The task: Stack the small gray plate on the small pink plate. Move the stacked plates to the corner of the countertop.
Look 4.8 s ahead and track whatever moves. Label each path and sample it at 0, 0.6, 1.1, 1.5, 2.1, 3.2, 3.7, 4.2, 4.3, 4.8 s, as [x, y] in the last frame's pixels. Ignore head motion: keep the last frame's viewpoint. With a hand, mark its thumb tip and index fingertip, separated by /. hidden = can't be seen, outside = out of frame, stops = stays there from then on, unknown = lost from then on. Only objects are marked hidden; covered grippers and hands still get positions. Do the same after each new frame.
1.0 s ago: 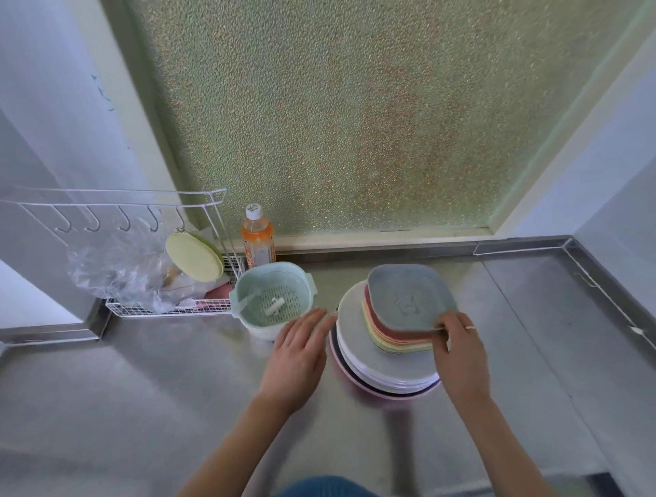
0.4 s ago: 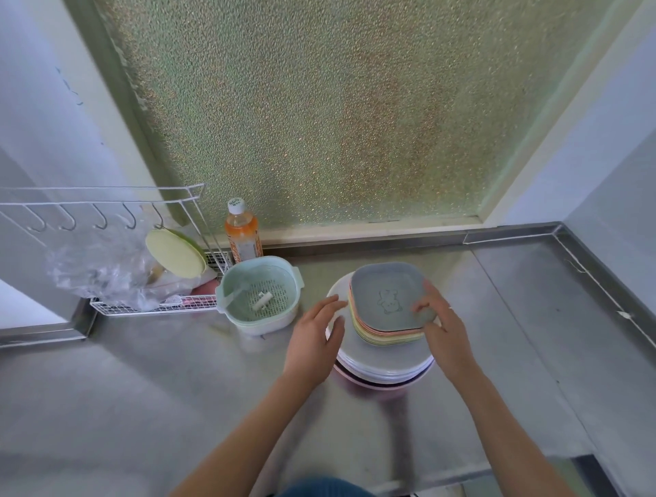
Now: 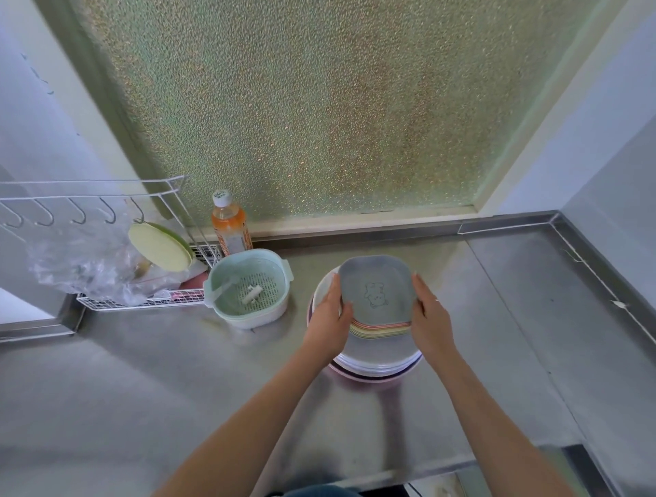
small gray square plate with bear drawing: [376, 290] [374, 292] [417, 280] [481, 269] [553, 240] [573, 232] [588, 223] [579, 221] [579, 222] [579, 228]
stack of small colorful square plates: [377, 327] [375, 331] [416, 318] [465, 304] [535, 273] [553, 264] [570, 254] [563, 253] [563, 255] [566, 262]
stack of large round plates: [371, 346] [374, 342] [416, 328] [465, 311] [541, 277] [563, 263] stops
left hand: [348, 298]/[338, 270] [334, 327]/[319, 316] [375, 314]/[368, 302] [436, 294]/[426, 280] [514, 267]/[506, 254] [517, 238]/[519, 223] [557, 199]/[548, 197] [557, 213]/[553, 203] [560, 217]/[554, 205] [551, 224]/[543, 213]
right hand: [416, 298]/[413, 272] [412, 324]/[419, 303] [458, 308]/[468, 292] [507, 313]/[531, 304] [585, 277]/[604, 266] [611, 268]/[624, 251] [606, 241]/[623, 236] [614, 241]/[622, 240] [612, 243]/[608, 238] [626, 238]/[613, 228]

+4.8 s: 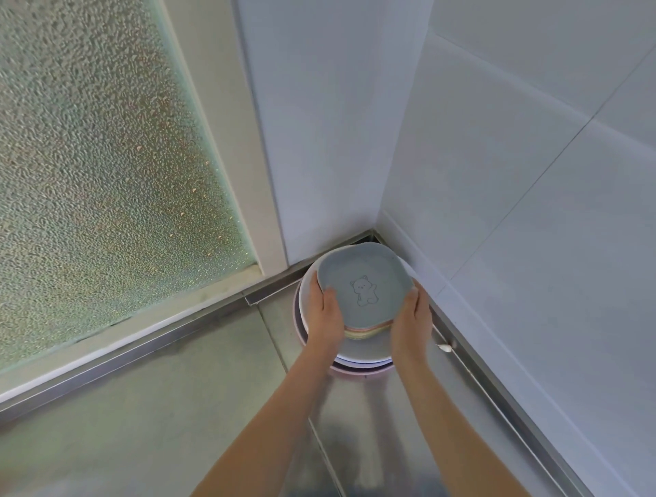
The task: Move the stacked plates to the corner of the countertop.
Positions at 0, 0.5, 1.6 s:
left hand: [329, 289]/[326, 267] [330, 296]/[319, 274] [301, 307]/[307, 304]
right hand: [415, 290]/[401, 276] [415, 286]/[400, 274] [416, 327]/[400, 317]

